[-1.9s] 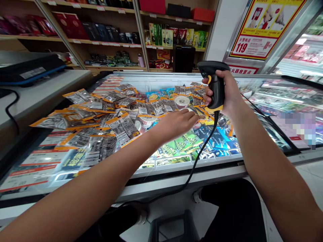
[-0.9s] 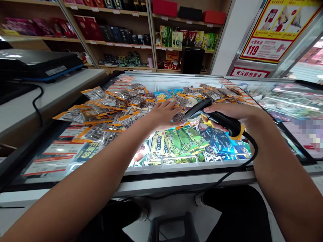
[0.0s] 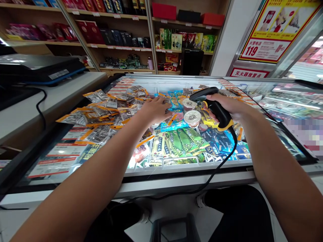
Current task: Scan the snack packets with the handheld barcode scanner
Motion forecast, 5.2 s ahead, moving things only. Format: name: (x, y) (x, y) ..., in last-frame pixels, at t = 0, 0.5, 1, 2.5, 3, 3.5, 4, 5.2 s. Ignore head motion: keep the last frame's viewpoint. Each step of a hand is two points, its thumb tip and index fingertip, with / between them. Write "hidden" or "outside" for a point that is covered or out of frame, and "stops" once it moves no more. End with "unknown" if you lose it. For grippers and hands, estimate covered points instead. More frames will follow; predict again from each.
black and yellow barcode scanner: (215, 105) (217, 101) (207, 109) (211, 112) (209, 111) (209, 111) (212, 108) (213, 110)
orange-edged clear snack packet: hidden hidden (192, 116) (178, 112) (156, 105) stops
orange-edged clear snack packet: hidden hidden hidden hidden hidden (191, 117) (186, 115) (167, 113)
left hand: (174, 113)/(173, 106) (150, 102)/(146, 98) (182, 122)/(189, 117) (190, 135)/(188, 115) (178, 123)/(167, 110) (197, 143)/(198, 122) (197, 138)/(193, 119) (205, 147)/(213, 134)
right hand: (206, 97)/(203, 109) (209, 95)/(210, 103) (201, 106)/(201, 110) (199, 105)/(205, 117) (199, 108)/(206, 115) (200, 102)/(203, 114) (203, 102)/(206, 114) (203, 100)/(205, 112)

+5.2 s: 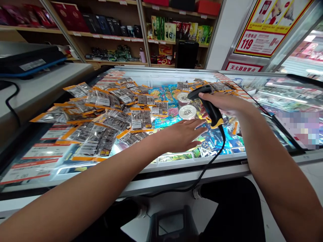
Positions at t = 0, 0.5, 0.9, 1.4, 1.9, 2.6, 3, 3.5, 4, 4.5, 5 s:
black and yellow barcode scanner: (208, 104) (210, 102) (207, 107) (208, 106) (257, 129) (236, 100) (221, 111) (224, 113) (220, 118) (225, 109) (239, 95)
orange-edged clear snack packet: (202, 126) (187, 112) (177, 109) (176, 108) (165, 98) (159, 98) hidden hidden hidden hidden hidden
orange-edged clear snack packet: hidden hidden hidden hidden hidden (192, 109) (184, 111) (188, 114) (187, 116) (173, 111) (163, 99)
left hand: (200, 143)/(208, 130) (195, 136)/(193, 116) (190, 132)/(183, 112) (190, 132)/(183, 110) (186, 122)/(178, 107) (186, 107)/(187, 108) (180, 105)/(182, 97) (200, 140)/(204, 122) (208, 155)/(205, 128) (202, 140)/(197, 118) (182, 118)/(177, 109)
right hand: (198, 94)/(200, 107) (200, 91)/(200, 106) (195, 97)/(198, 109) (198, 94)/(201, 109) (254, 122)/(247, 130) (237, 92)/(223, 101) (217, 112)/(216, 115) (220, 112)/(218, 117) (217, 115)/(215, 125) (223, 104)/(217, 113) (241, 88)/(235, 95)

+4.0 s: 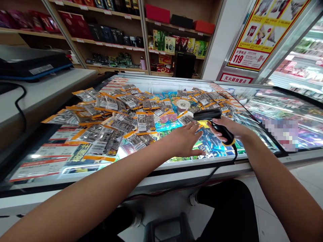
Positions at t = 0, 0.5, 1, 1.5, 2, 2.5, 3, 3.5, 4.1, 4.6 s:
black and yellow barcode scanner: (215, 123) (219, 116) (231, 104) (255, 86) (262, 94) (260, 93) (258, 93) (264, 90) (269, 93) (272, 94)
orange-edged clear snack packet: (187, 121) (175, 116) (166, 106) hidden hidden hidden hidden hidden hidden hidden
bunch of orange-edged snack packets: (208, 99) (208, 99) (208, 99) (208, 99) (208, 99) (215, 99) (218, 102) (217, 118) (221, 124) (217, 125)
left hand: (205, 155)/(203, 132) (200, 142)/(196, 122) (183, 122)/(177, 114) (190, 110)/(180, 98) (191, 84)/(185, 83) (215, 85)/(209, 84) (230, 91)/(223, 94) (234, 103)/(228, 99) (225, 84)/(217, 85) (202, 103)/(195, 98)
right hand: (213, 120)/(211, 129) (217, 111)/(213, 118) (233, 98)/(228, 104) (265, 82)/(254, 85) (271, 91)/(259, 92) (268, 89)/(260, 89) (266, 89)/(258, 90) (276, 84)/(264, 88) (281, 88)/(269, 91) (282, 88)/(271, 91)

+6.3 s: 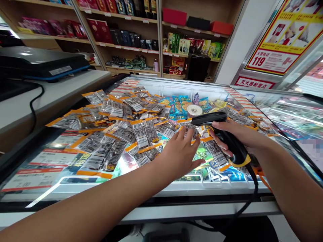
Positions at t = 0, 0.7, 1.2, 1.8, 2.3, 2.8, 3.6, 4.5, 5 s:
black and yellow barcode scanner: (223, 134) (220, 125) (225, 130) (228, 125) (235, 121) (224, 135) (224, 132) (230, 133) (228, 133)
orange-edged clear snack packet: (188, 131) (158, 128) stops
orange-edged clear snack packet: hidden (199, 135) (190, 129) (180, 126) (177, 124) (177, 124) (177, 124) hidden hidden
orange-edged clear snack packet: (216, 153) (216, 153) (216, 153) (216, 153) (212, 155) (194, 134) (192, 132) (174, 129) (174, 129)
orange-edged clear snack packet: hidden hidden hidden (214, 138) (214, 138) (214, 138) (214, 138) (202, 134) (198, 135)
left hand: (205, 161)/(201, 138) (207, 162)/(207, 140) (210, 179)/(197, 140) (204, 164)/(189, 133) (222, 207)/(229, 168) (214, 189)/(203, 146) (210, 182)/(203, 145) (211, 174)/(206, 144) (212, 166)/(204, 142)
right hand: (212, 123)/(213, 135) (212, 119)/(209, 125) (216, 117)/(215, 133) (222, 111)/(217, 125) (228, 106)/(220, 119) (213, 124)/(214, 137) (215, 118)/(213, 133) (218, 119)/(215, 133) (218, 119)/(215, 135)

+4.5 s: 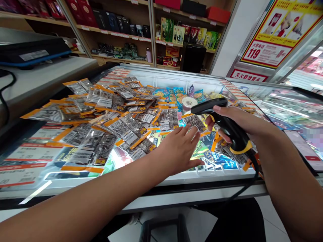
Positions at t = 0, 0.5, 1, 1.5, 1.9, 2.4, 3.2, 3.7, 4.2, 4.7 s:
black and yellow barcode scanner: (224, 122) (221, 122) (222, 116) (225, 112) (234, 106) (247, 98) (245, 100) (252, 98) (259, 96) (231, 122)
orange-edged clear snack packet: (196, 124) (192, 125) (164, 115) (160, 124) (146, 125) hidden hidden hidden hidden hidden
orange-edged clear snack packet: hidden hidden hidden hidden hidden (237, 145) (233, 145) (233, 145) (237, 145) (179, 114)
left hand: (205, 163)/(200, 134) (206, 156)/(198, 132) (184, 133)/(183, 115) (161, 140)/(169, 122) (143, 140)/(154, 120) (215, 167)/(235, 152) (134, 164)/(149, 144) (153, 179)/(165, 156) (239, 183)/(248, 164) (186, 141)/(187, 123)
right hand: (212, 108)/(209, 123) (212, 108)/(209, 125) (215, 102)/(209, 114) (220, 99)/(211, 112) (230, 90)/(218, 103) (252, 77)/(233, 94) (249, 80)/(228, 96) (258, 75)/(235, 94) (272, 73)/(244, 92) (220, 106)/(220, 125)

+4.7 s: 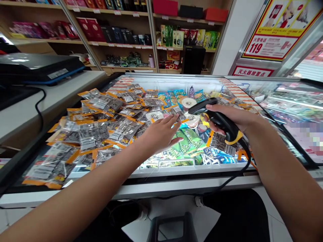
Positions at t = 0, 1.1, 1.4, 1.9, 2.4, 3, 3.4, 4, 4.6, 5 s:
black and yellow barcode scanner: (218, 118) (227, 100) (224, 103) (220, 121) (223, 106) (213, 113) (213, 124) (225, 108) (211, 116) (212, 112)
orange-edged clear snack packet: (174, 114) (164, 117) (164, 117) (164, 117) hidden hidden hidden hidden hidden hidden
orange-edged clear snack packet: (220, 143) (220, 143) (193, 131) (190, 128) (155, 118) (149, 121) stops
orange-edged clear snack packet: hidden hidden hidden hidden hidden (186, 129) (184, 129) (162, 114) (165, 120) (165, 120)
orange-edged clear snack packet: hidden hidden hidden hidden hidden hidden hidden hidden (191, 130) (194, 124)
left hand: (182, 138)/(183, 122) (207, 172)/(214, 149) (200, 165)/(205, 137) (204, 171)/(200, 138) (188, 142)/(175, 124) (196, 160)/(198, 135) (195, 157)/(192, 137) (186, 138)/(176, 122) (194, 155)/(197, 139) (194, 156)/(198, 136)
right hand: (206, 105)/(209, 121) (224, 83)/(211, 96) (217, 87)/(208, 101) (206, 110)/(211, 126) (212, 99)/(215, 108) (204, 101)/(205, 115) (198, 112)/(204, 128) (218, 100)/(223, 108) (206, 110)/(204, 115) (206, 102)/(200, 114)

